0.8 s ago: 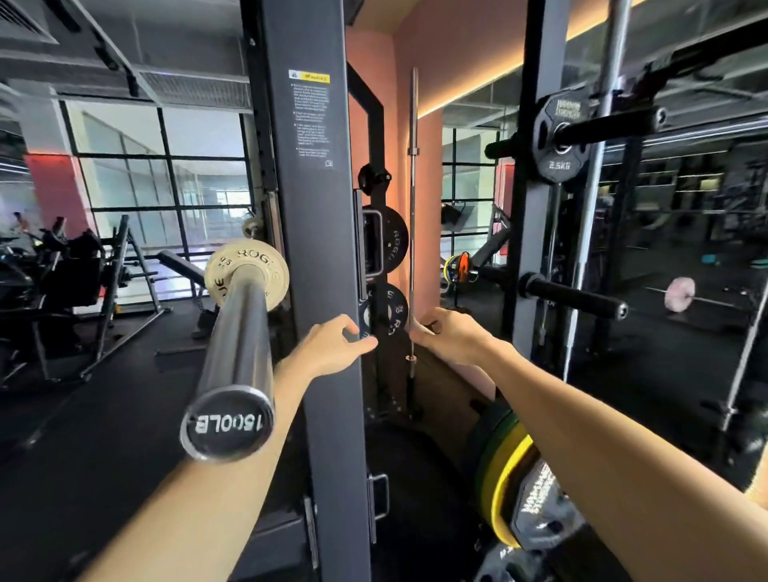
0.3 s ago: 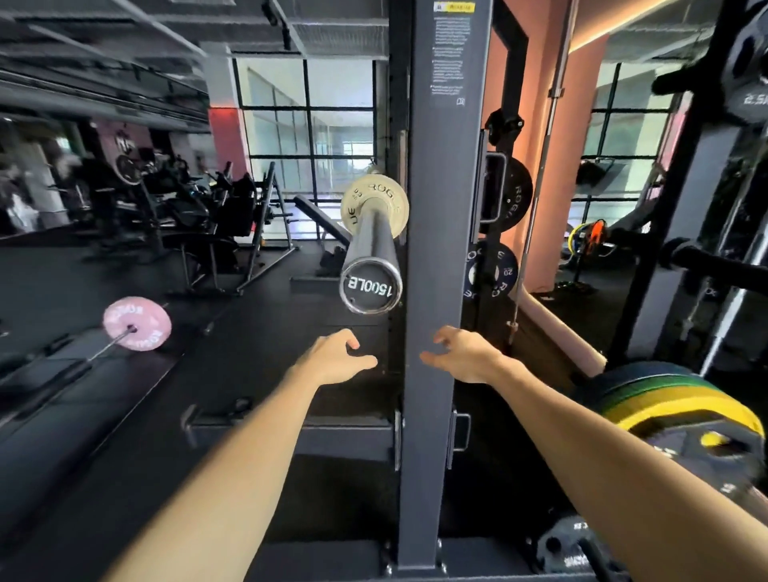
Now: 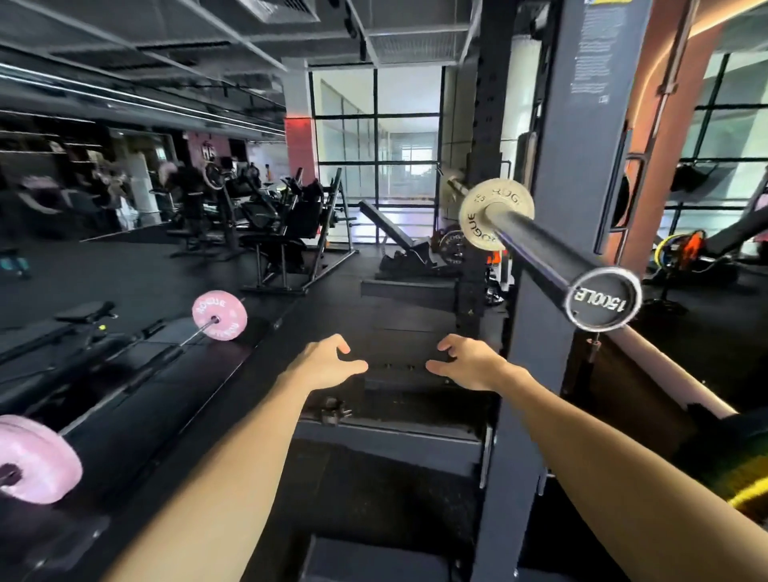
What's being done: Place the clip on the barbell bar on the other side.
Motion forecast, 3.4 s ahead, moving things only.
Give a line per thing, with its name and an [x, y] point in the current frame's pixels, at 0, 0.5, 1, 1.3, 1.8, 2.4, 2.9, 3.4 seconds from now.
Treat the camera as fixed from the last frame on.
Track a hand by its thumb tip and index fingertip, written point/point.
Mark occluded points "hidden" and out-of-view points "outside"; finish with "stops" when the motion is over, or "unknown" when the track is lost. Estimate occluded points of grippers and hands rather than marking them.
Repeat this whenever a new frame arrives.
black barbell clip: [332, 412] [332, 412] [332, 412] [333, 407] [316, 397] [311, 403] [463, 417] [622, 356]
left hand: [368, 364]/[350, 354] [267, 386]/[259, 379] [310, 409]/[308, 396] [334, 422]/[331, 414] [311, 411]/[311, 402] [299, 401]/[294, 397] [469, 380]/[433, 375] [640, 281]/[604, 319]
right hand: [424, 364]/[438, 350] [320, 386]/[337, 374] [343, 406]/[352, 398] [350, 413]/[354, 411] [333, 400]/[333, 400] [332, 409]/[334, 401] [510, 422]/[503, 399] [705, 336]/[662, 355]

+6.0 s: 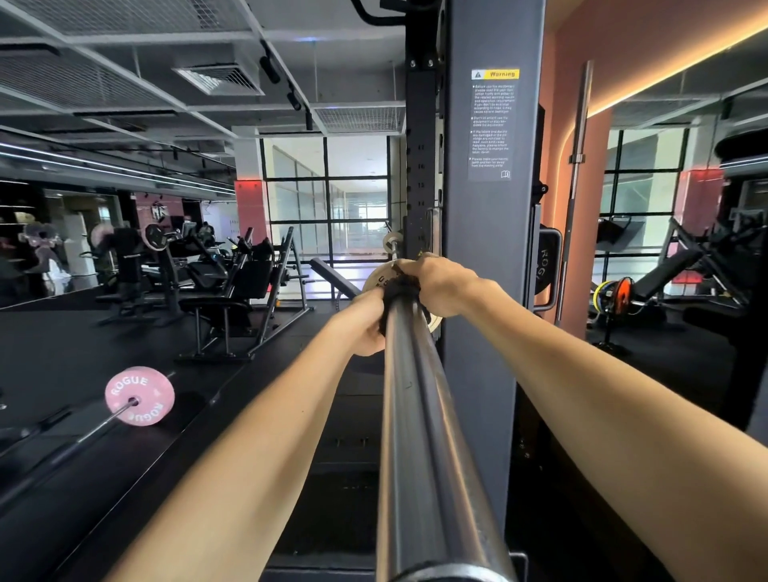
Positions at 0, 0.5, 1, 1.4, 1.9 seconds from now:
left hand: [397, 294]/[404, 310] [396, 254]/[417, 305] [398, 270]/[409, 301] [392, 271]/[402, 300] [391, 311]/[389, 320]
right hand: [428, 284]/[395, 269] [432, 289]/[421, 290] [444, 309]/[420, 309] [447, 311]/[422, 314] [433, 317]/[418, 328]

